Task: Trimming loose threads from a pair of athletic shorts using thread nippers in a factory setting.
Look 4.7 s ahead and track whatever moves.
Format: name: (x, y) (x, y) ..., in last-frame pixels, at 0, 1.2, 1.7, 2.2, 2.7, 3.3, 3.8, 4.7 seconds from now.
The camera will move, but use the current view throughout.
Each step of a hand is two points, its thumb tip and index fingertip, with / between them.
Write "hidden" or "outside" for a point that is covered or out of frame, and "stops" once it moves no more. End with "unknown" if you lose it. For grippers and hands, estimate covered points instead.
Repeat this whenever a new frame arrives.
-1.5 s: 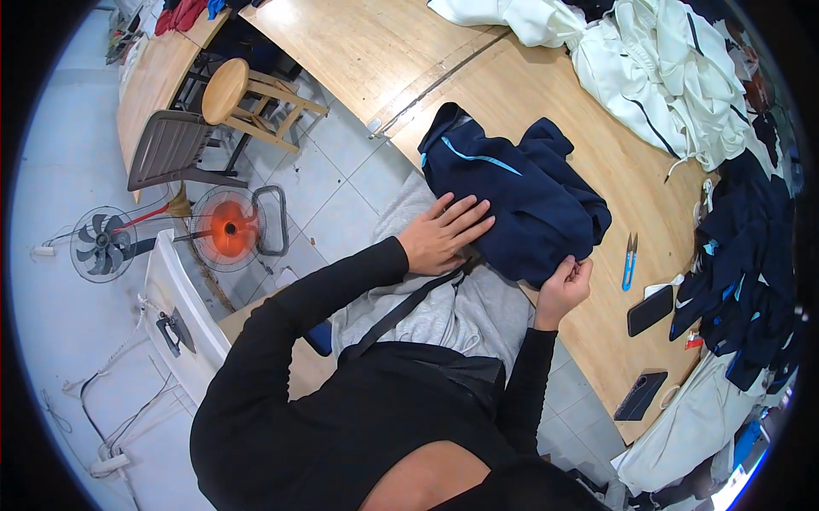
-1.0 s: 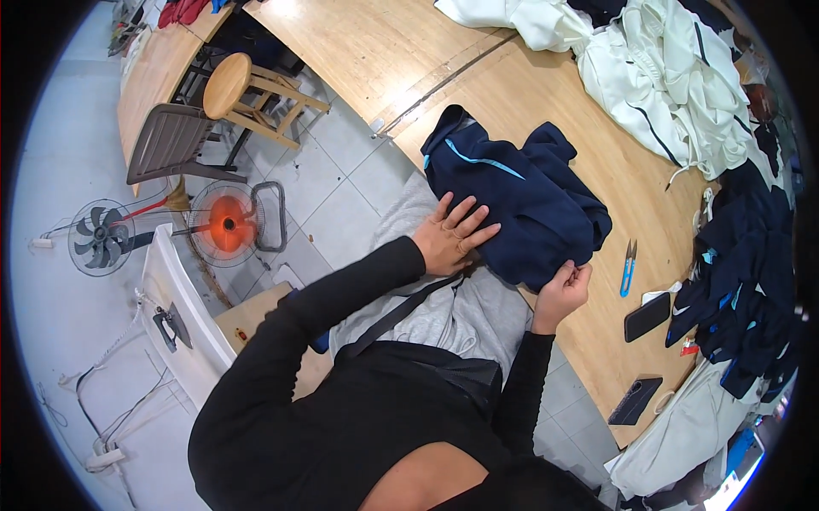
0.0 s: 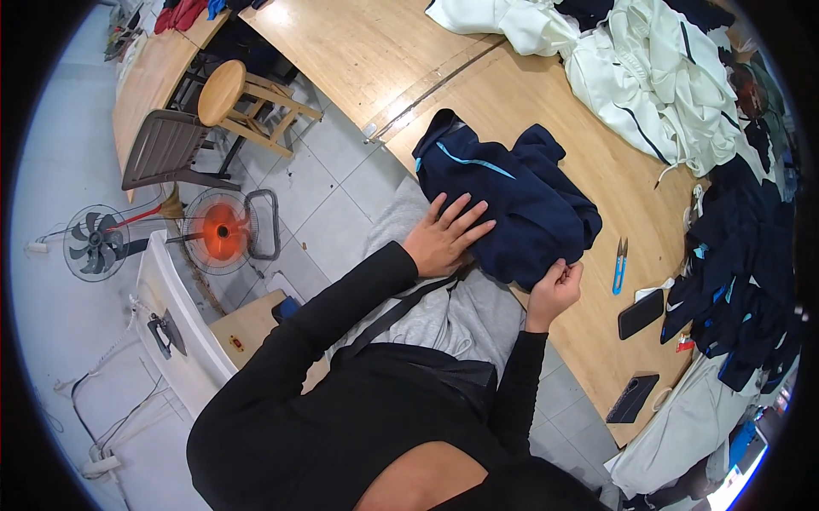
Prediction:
navy athletic shorts with light blue stripe: (511, 208) (511, 208) (511, 207) (511, 208) (512, 208) (506, 211) (488, 215) (488, 215)
right hand: (562, 258)/(561, 259) (563, 258)/(559, 264) (564, 258)/(560, 263) (562, 259)/(560, 263) (562, 258)/(561, 263) (574, 281)/(577, 271) (566, 311)/(566, 318) (509, 321)/(466, 301)

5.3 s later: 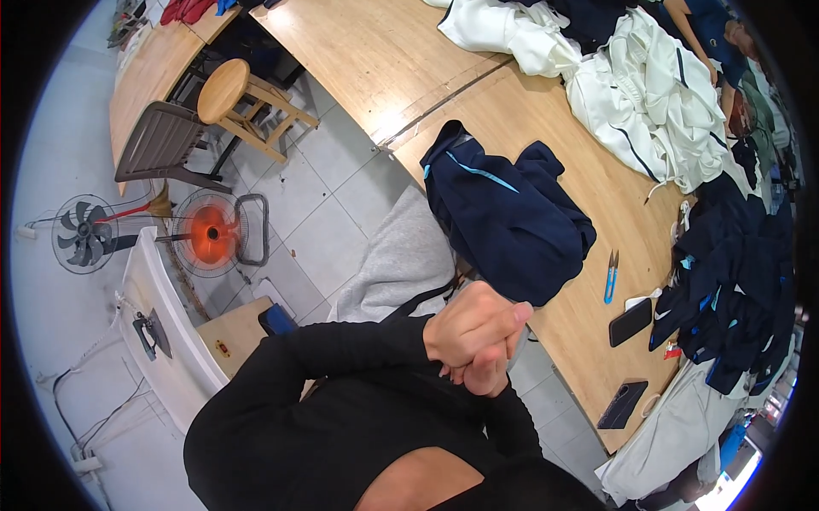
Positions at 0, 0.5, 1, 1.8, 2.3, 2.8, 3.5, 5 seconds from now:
left hand: (520, 309)/(503, 347) (524, 290)/(513, 353) (511, 282)/(516, 334) (433, 192)/(506, 247) (469, 177)/(540, 243) (515, 226)/(563, 267) (493, 310)/(559, 307) (493, 354)/(536, 297)
right hand: (498, 345)/(456, 365) (468, 367)/(444, 377) (462, 360)/(456, 364) (489, 371)/(448, 352) (427, 421)/(398, 385) (424, 381)/(407, 364) (560, 284)/(520, 245) (613, 317)/(566, 252)

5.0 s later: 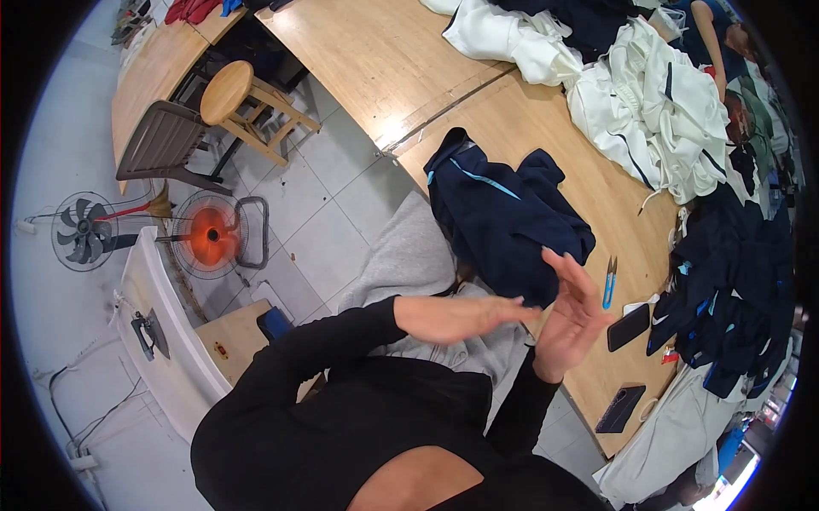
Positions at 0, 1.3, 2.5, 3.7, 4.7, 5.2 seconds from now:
left hand: (494, 356)/(535, 300) (512, 314)/(519, 244) (506, 321)/(486, 318) (502, 324)/(489, 344) (454, 311)/(502, 341) (459, 331)/(506, 350)
right hand: (612, 319)/(565, 256) (473, 316)/(482, 315) (489, 303)/(503, 308) (472, 325)/(467, 296) (451, 346)/(466, 289) (446, 343)/(447, 314)

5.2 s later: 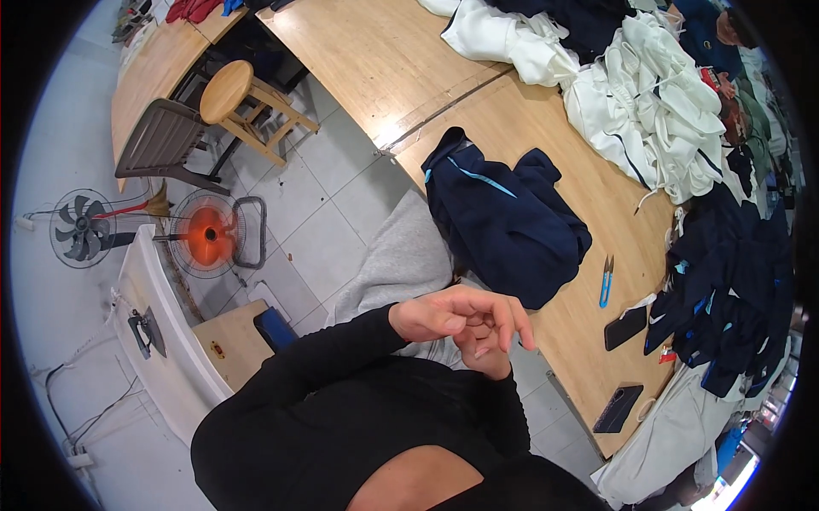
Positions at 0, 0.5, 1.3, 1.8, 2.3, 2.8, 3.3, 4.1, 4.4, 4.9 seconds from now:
left hand: (456, 324)/(503, 345) (463, 308)/(499, 339) (447, 277)/(495, 338) (469, 323)/(500, 353) (460, 268)/(499, 359) (488, 328)/(499, 363) (488, 359)/(500, 378) (501, 381)/(490, 403) (504, 362)/(477, 398) (460, 304)/(491, 298)
right hand: (443, 340)/(444, 312) (457, 312)/(451, 300) (429, 329)/(420, 309) (454, 322)/(461, 298) (427, 355)/(444, 291) (451, 342)/(454, 300) (455, 366)/(442, 315) (462, 412)/(439, 351) (463, 372)/(455, 327) (553, 329)/(562, 341)

